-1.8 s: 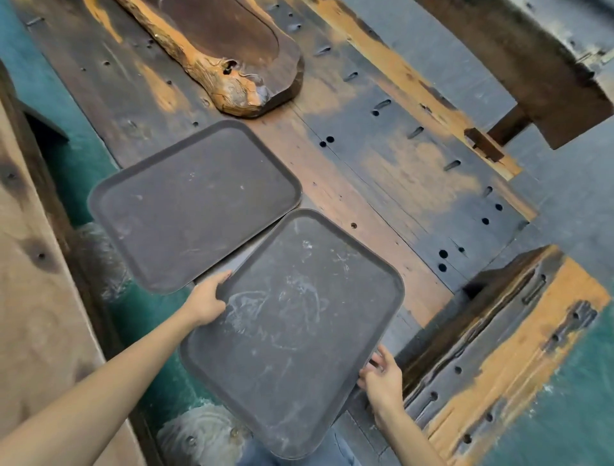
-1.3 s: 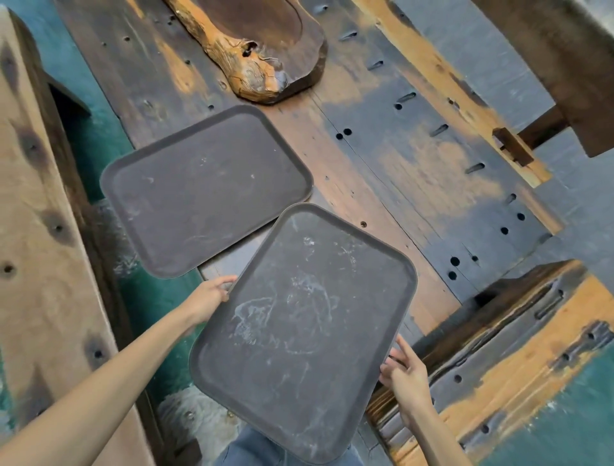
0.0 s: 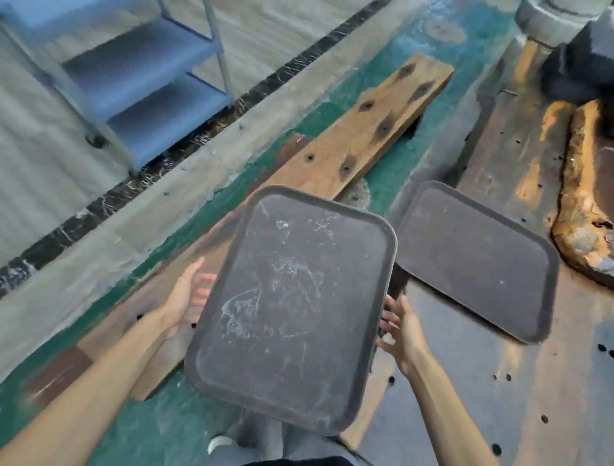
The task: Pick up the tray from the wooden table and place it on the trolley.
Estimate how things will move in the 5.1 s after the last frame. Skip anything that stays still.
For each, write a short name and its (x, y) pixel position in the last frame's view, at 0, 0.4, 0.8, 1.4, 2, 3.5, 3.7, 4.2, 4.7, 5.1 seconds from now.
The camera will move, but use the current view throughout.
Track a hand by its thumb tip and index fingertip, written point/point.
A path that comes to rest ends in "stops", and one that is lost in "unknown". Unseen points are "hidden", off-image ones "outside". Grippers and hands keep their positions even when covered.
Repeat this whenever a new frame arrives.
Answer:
dark tray with white scuff marks: (296, 303) (152, 346) outside outside outside (43, 37) (61, 24) outside outside outside
left hand: (202, 258)/(221, 282) outside/(55, 364) outside outside outside outside outside/(13, 9) outside outside outside
right hand: (400, 298)/(378, 297) (265, 297)/(251, 300) (99, 318)/(74, 337) outside outside (111, 48)/(106, 30) (123, 24)/(133, 18) outside outside outside

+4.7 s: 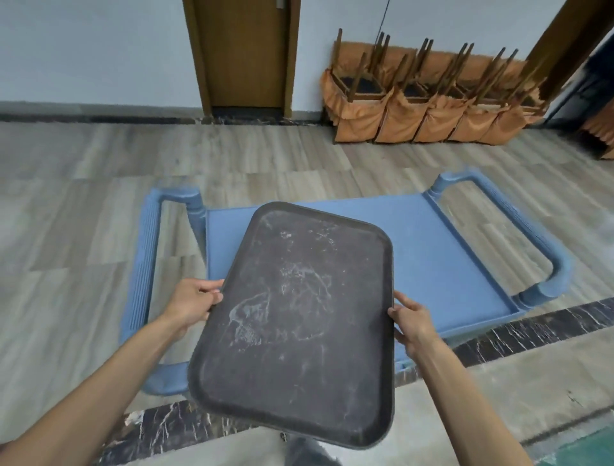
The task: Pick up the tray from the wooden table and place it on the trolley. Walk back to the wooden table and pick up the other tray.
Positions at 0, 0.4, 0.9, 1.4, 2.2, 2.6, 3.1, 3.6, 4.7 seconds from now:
dark tray with white scuff marks: (298, 317) (273, 272) (264, 271) (268, 270) (268, 270) (268, 270) hidden hidden hidden
left hand: (215, 297)/(219, 285) (201, 260)/(204, 254) (191, 266)/(193, 259) (215, 257)/(196, 231) outside outside unknown
right hand: (392, 316)/(389, 293) (346, 257)/(339, 243) (333, 261)/(328, 250) (295, 241)/(302, 225) (21, 452)/(32, 376) outside unknown

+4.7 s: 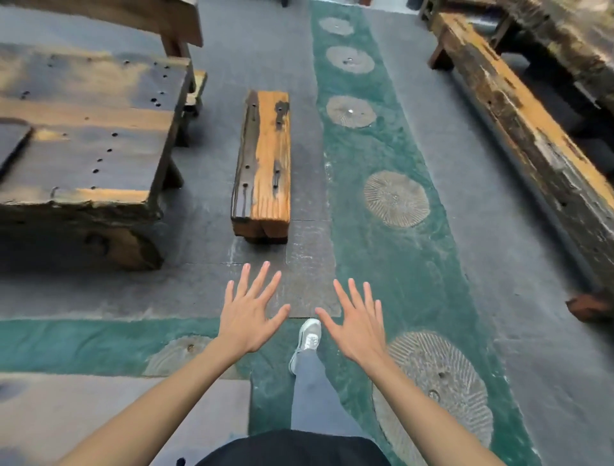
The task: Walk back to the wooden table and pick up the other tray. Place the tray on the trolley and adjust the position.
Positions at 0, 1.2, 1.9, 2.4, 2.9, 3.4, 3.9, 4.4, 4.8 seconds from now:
plain dark brown tray: (10, 144) (10, 144) (10, 144) (10, 144) outside outside outside (53, 203) (133, 223)
left hand: (286, 306)/(277, 273) (63, 200)/(34, 204) outside outside outside outside outside outside (72, 126)/(81, 146)
right hand: (320, 308)/(338, 279) (109, 187)/(109, 172) (1, 178)/outside outside outside/(1, 149) outside/(2, 166) outside/(12, 172) (52, 186)/(59, 188) (140, 239)/(133, 230)

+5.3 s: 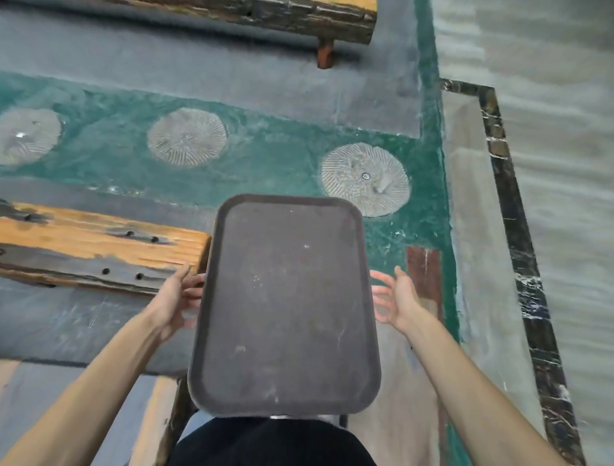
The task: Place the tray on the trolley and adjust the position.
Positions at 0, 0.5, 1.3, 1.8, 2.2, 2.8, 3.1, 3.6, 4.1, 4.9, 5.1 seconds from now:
plain dark brown tray: (286, 300) (357, 210) (497, 174) (566, 206) outside outside outside outside outside outside outside
left hand: (190, 265)/(211, 281) (296, 140)/(302, 163) (498, 91)/(484, 110) (593, 125)/(575, 140) outside outside outside outside outside outside outside
right hand: (395, 269)/(366, 274) (459, 204)/(434, 204) (594, 211)/(575, 202) outside outside outside outside outside outside unknown

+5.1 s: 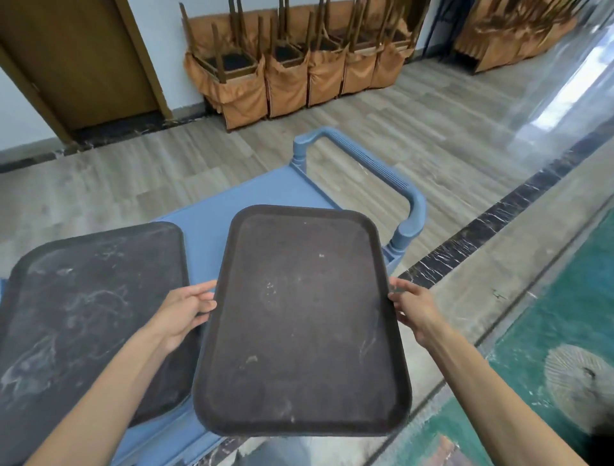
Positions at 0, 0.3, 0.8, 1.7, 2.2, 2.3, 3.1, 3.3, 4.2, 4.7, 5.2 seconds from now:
dark tray with white scuff marks: (91, 327) (91, 327) (91, 327) (91, 327) (91, 327) (91, 327) (103, 330) (105, 334) (125, 320) (131, 325) (130, 330)
plain dark brown tray: (303, 313) (292, 259) (291, 231) (299, 230) (297, 220) stops
left hand: (212, 308)/(217, 286) (213, 259)/(216, 243) (223, 232)/(229, 222) (233, 232)/(222, 224) (169, 309)/(152, 279) (152, 342)/(138, 310) (99, 442)/(121, 421) (101, 437)/(131, 420) (142, 432)/(137, 402) (142, 455)/(136, 421) outside/(140, 431)
right hand: (394, 300)/(385, 285) (366, 235)/(358, 224) (354, 204)/(347, 194) (342, 192)/(346, 188) (245, 256)/(242, 238) (224, 277)/(220, 258) (199, 335)/(189, 309) (204, 330)/(191, 305) (177, 395)/(163, 363) (194, 419)/(162, 405) (208, 418)/(169, 413)

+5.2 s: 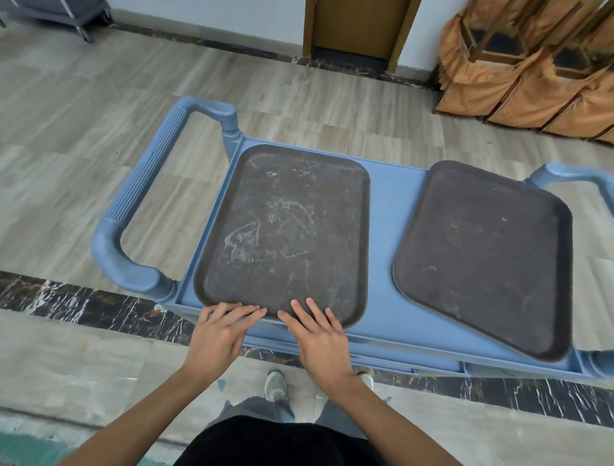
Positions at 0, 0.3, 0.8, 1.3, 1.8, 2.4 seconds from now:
plain dark brown tray: (488, 253) (488, 253) (488, 253) (486, 254) (477, 255) (460, 258)
left hand: (242, 330)/(263, 311) (249, 331)/(262, 318) (358, 281)/(360, 271) (401, 263)/(400, 239) (397, 276)/(398, 249) (413, 302)/(401, 280)
right hand: (303, 346)/(284, 316) (297, 342)/(284, 319) (423, 309)/(425, 282) (556, 308)/(575, 285) (546, 306)/(556, 275) (516, 298)/(520, 278)

